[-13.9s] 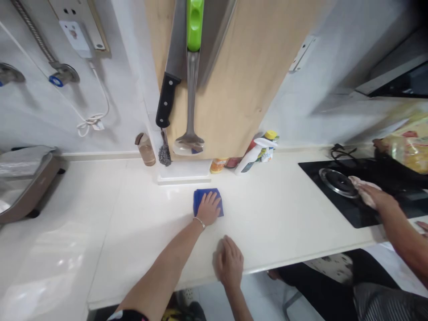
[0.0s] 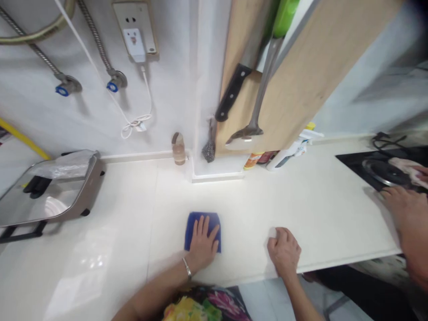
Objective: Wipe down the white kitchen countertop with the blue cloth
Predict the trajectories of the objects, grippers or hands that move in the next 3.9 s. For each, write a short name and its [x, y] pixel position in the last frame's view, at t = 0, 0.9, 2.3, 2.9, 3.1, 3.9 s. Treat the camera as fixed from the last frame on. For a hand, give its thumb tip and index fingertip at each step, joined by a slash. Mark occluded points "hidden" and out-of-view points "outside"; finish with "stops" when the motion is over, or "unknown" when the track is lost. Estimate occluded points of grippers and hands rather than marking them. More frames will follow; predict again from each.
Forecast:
blue cloth: [203, 232] [239, 193] [193, 218] [225, 255] [241, 258] [254, 252]
left hand: [218, 243]/[220, 227] [249, 198]/[250, 188] [204, 222]/[204, 209] [237, 276]/[242, 252] [259, 282]/[260, 255] [188, 221]/[192, 217]
right hand: [276, 238]/[278, 230] [277, 237]/[277, 227] [276, 238]/[277, 229] [277, 237]/[278, 228] [276, 238]/[277, 227] [241, 256]/[243, 237]

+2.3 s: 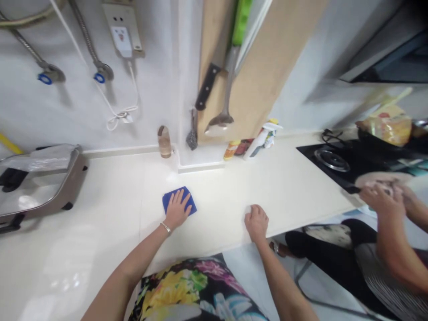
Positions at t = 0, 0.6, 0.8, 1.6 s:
blue cloth: [179, 203] [208, 232] [222, 233] [232, 225]
left hand: [190, 206]/[190, 194] [219, 247]/[222, 227] [237, 250]/[237, 228] [175, 204]/[178, 202]
right hand: [251, 214]/[251, 207] [251, 213]/[252, 206] [250, 214]/[251, 205] [222, 230]/[223, 215]

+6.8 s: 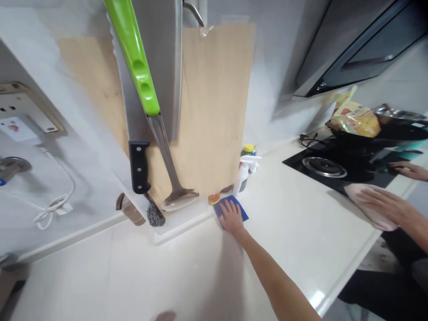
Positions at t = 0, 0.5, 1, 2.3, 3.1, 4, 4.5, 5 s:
blue cloth: [231, 212] [229, 236] [236, 314] [232, 257] [179, 278] outside [195, 317] [200, 315]
right hand: [222, 216]/[221, 204] [220, 245]/[218, 228] outside/[218, 300] [221, 259]/[223, 241] [169, 299]/[166, 273] outside/[200, 305] outside [218, 318]/[207, 295]

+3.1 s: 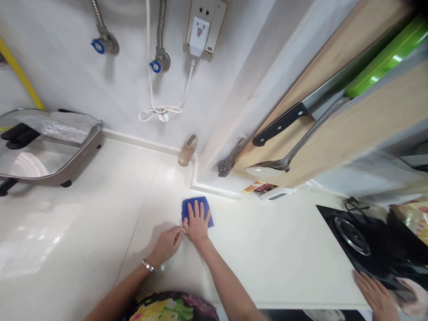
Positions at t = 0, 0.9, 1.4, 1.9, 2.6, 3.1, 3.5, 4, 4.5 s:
blue cloth: [197, 213] [210, 252] [207, 239] [205, 241] [204, 243] [220, 243] [254, 249] [255, 211] [251, 204]
left hand: [180, 234]/[186, 234] [182, 235]/[186, 235] [181, 235]/[185, 232] [199, 231]/[202, 226] [189, 216]/[192, 213] [177, 227]/[181, 226] [179, 224]/[181, 221] stops
right hand: [185, 220]/[190, 204] [202, 255]/[206, 237] [191, 250]/[185, 235] [216, 251]/[216, 235] [209, 244]/[210, 231] [215, 238]/[217, 225] [251, 240]/[257, 233] [252, 204]/[258, 201] [249, 196]/[254, 193]

